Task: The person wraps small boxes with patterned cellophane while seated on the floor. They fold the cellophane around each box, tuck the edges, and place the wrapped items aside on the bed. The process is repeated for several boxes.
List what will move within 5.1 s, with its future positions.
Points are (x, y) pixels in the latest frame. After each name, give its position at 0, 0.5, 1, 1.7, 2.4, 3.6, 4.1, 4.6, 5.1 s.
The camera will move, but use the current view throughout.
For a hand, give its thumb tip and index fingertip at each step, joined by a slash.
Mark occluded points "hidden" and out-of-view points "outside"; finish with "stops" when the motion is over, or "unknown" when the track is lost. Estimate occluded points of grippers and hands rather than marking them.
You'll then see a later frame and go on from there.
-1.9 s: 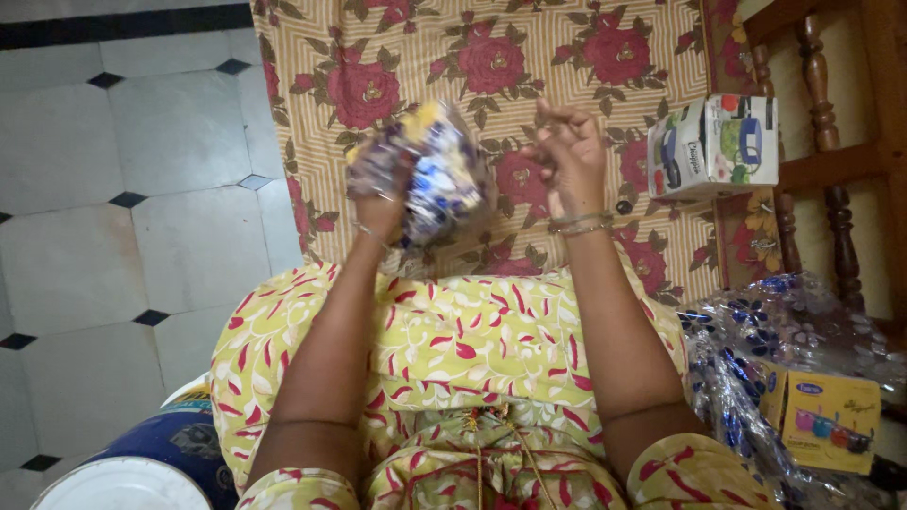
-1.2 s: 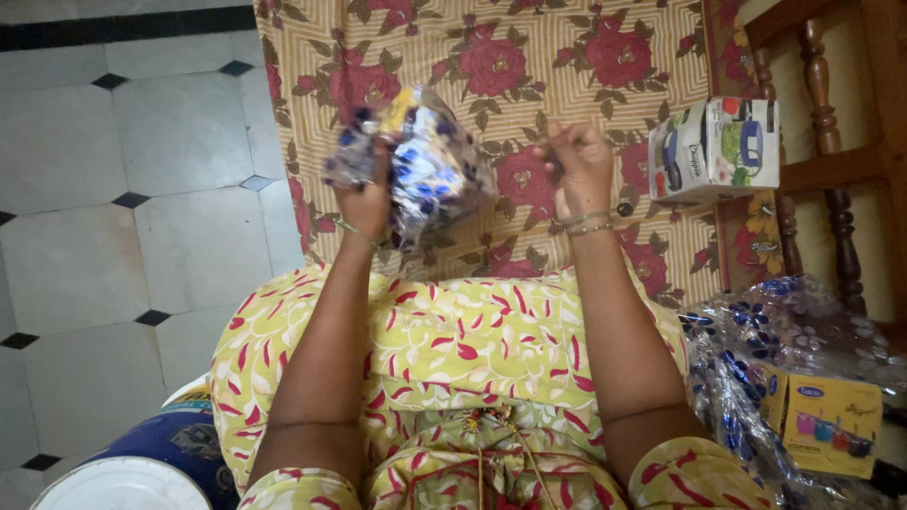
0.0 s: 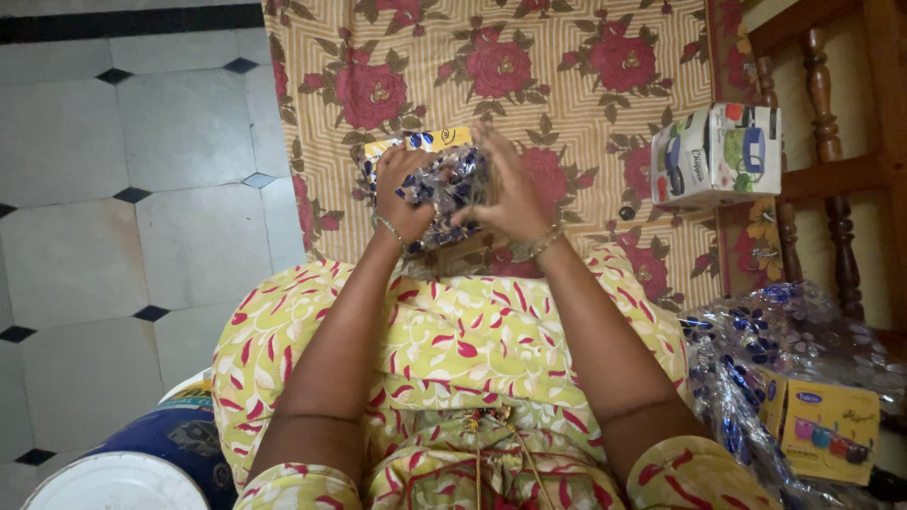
left hand: (433, 195)/(436, 158) (456, 191)/(430, 149) (468, 203)/(440, 186) (446, 185)/(438, 175) (386, 197)/(384, 206) (439, 213)/(416, 139) (442, 204)/(433, 168) (442, 203)/(435, 168) (435, 218)/(442, 185)
right hand: (451, 223)/(473, 139) (426, 189)/(424, 134) (428, 174)/(423, 139) (427, 210)/(430, 176) (445, 204)/(433, 177) (443, 185)/(445, 169) (443, 182)/(453, 164) (456, 171)/(438, 152) (463, 194)/(442, 171)

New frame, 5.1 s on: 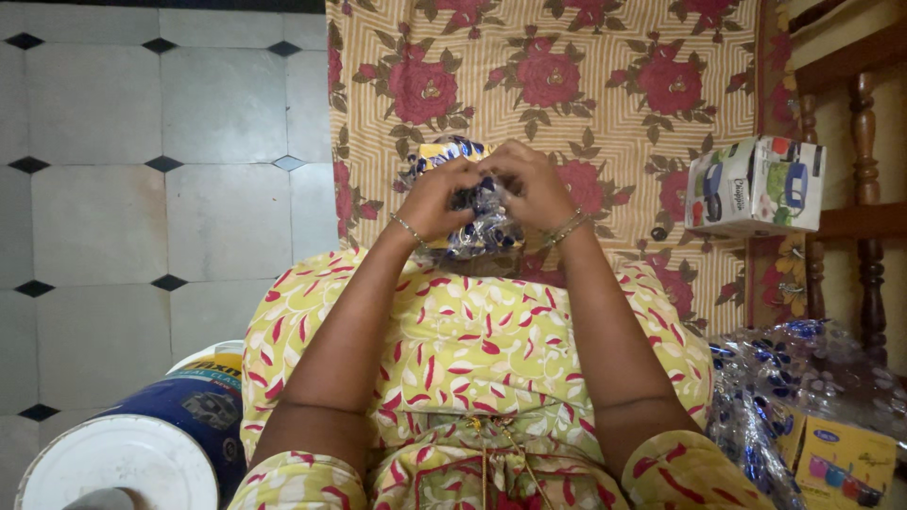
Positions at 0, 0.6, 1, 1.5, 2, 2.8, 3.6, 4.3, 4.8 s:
left hand: (469, 215)/(480, 184) (460, 202)/(469, 186) (455, 203)/(468, 186) (450, 203)/(477, 180) (463, 175)/(463, 166) (465, 204)/(479, 185) (485, 190)/(474, 187) (476, 192)/(464, 189) (469, 185)/(458, 183)
right hand: (500, 195)/(482, 170) (482, 243)/(500, 239) (468, 256)/(474, 240) (471, 236)/(481, 233) (457, 254)/(471, 248) (538, 166)/(538, 148) (479, 192)/(491, 182) (482, 190)/(485, 181) (473, 196)/(486, 189)

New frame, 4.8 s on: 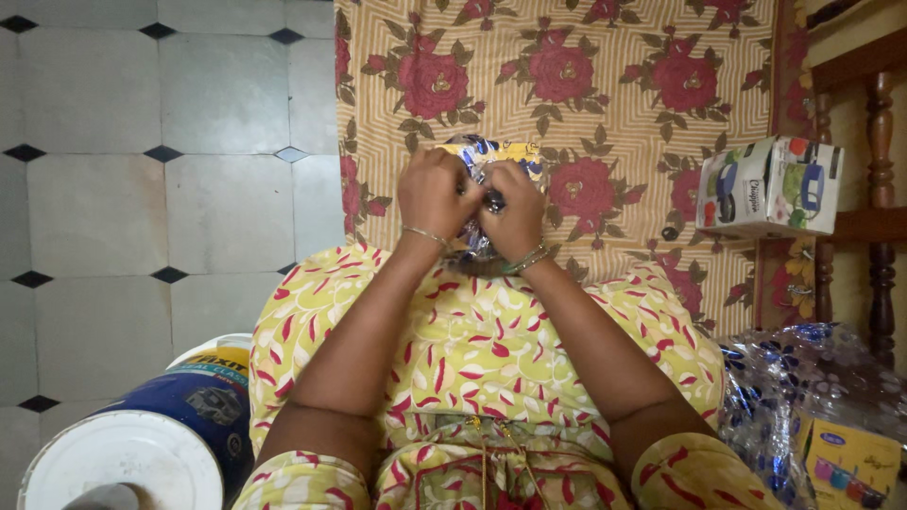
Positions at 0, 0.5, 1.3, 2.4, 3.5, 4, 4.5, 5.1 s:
yellow box wrapped in floral cellophane: (485, 195) (486, 195) (489, 195) (498, 186) (497, 185) (490, 182) (493, 181) (503, 171)
left hand: (471, 182)/(461, 179) (471, 181)/(467, 171) (477, 160)/(465, 162) (506, 194)/(502, 173) (482, 203)/(478, 191) (454, 153)/(443, 151) (432, 138)/(417, 113) (455, 168)/(429, 148)
right hand: (476, 193)/(489, 186) (466, 202)/(479, 187) (565, 143)/(564, 133) (542, 150)/(532, 137) (546, 153)/(552, 143) (518, 215)/(537, 223) (556, 181)/(561, 158) (507, 171)/(541, 140)

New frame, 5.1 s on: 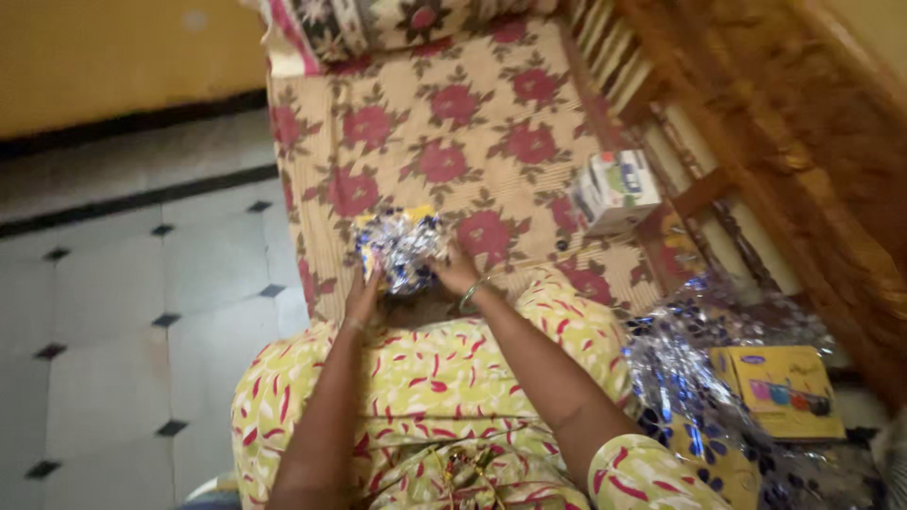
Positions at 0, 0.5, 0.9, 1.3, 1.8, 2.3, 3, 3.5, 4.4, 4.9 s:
yellow box wrapped in floral cellophane: (401, 249) (558, 201) (678, 255) stops
white chopper box: (615, 191) (615, 191) (615, 191) (615, 191) (615, 191) (615, 191) (615, 191) (615, 191) (599, 168) (616, 161)
blue floral cellophane sheet: (687, 411) (687, 411) (687, 411) (703, 443) outside (465, 264) (417, 234) (393, 235) (409, 206) (410, 219)
left hand: (379, 263)/(360, 256) (533, 266)/(496, 224) (635, 342)/(620, 315) (645, 345)/(639, 328) (634, 418)/(635, 311) (370, 203)/(378, 216) (361, 273)/(370, 263) (441, 280)/(365, 243) (476, 217)/(451, 185) (462, 216)/(457, 207)
right hand: (421, 254)/(444, 224) (588, 248)/(625, 222) (667, 333)/(699, 322) (718, 402)/(728, 400) (817, 315)/(811, 287) (592, 258)/(665, 104) (522, 267)/(502, 247) (471, 332)/(462, 328) (597, 183)/(631, 158) (581, 183)/(639, 160)

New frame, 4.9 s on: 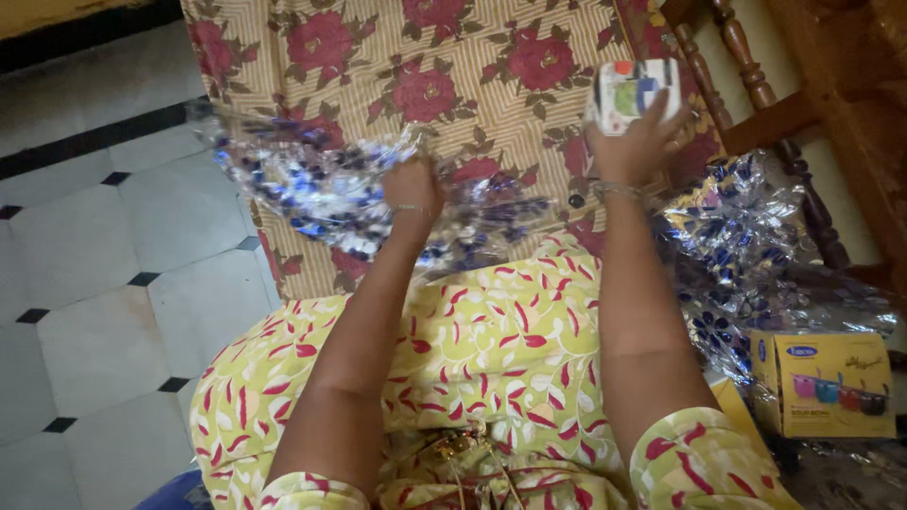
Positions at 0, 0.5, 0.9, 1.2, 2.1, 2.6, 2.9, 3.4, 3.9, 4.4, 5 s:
white chopper box: (636, 99) (631, 102) (333, 205) (266, 235) (193, 252) (85, 223) stops
blue floral cellophane sheet: (368, 191) (396, 176) (400, 238) (380, 250) (382, 239) (399, 234) (385, 232) (340, 240) (335, 258) (318, 216) (326, 200)
left hand: (438, 178)/(430, 166) (272, 279)/(274, 257) (283, 277)/(291, 268) (237, 272)/(240, 251) (192, 242)/(198, 224) (194, 234)/(199, 221) (207, 207)/(200, 204) (323, 202)/(313, 156) (303, 214)/(308, 193) (327, 221)/(329, 202) (283, 213)/(196, 147)
right hand: (588, 128)/(668, 92) (664, 111)/(674, 101) (444, 144)/(421, 147) (407, 160)/(383, 166) (388, 228)/(401, 155) (515, 151)/(520, 155) (499, 135)/(505, 127) (329, 178)/(326, 168) (411, 430)/(338, 381) (354, 196)/(345, 192) (372, 174)/(384, 168)

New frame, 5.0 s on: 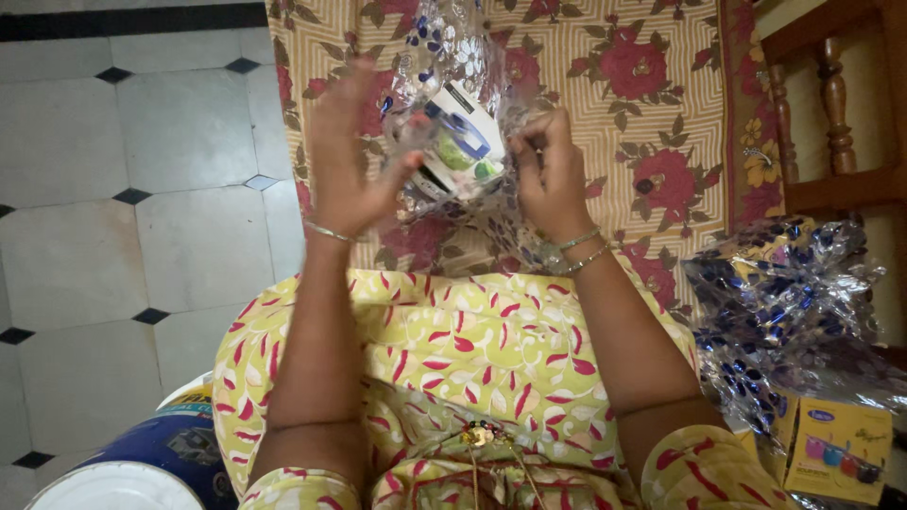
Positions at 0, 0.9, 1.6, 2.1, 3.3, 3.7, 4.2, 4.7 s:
white chopper box: (455, 143) (444, 133) (453, 193) (456, 190) (449, 186) (439, 183) (430, 181) (445, 186)
blue floral cellophane sheet: (461, 156) (454, 147) (471, 167) (463, 187) (450, 179) (454, 176) (452, 178) (467, 174)
left hand: (420, 158)/(363, 72) (465, 176)/(457, 158) (410, 187)/(407, 175) (423, 191)/(442, 164) (419, 166)/(427, 140) (450, 180)/(456, 146) (489, 205)/(489, 158) (476, 254)/(458, 127)
right hand: (516, 140)/(530, 137) (471, 172)/(464, 149) (503, 167)/(504, 160) (505, 136)/(500, 142) (471, 250)/(508, 119) (455, 231)/(468, 141) (441, 202)/(448, 149) (449, 185)/(458, 158)

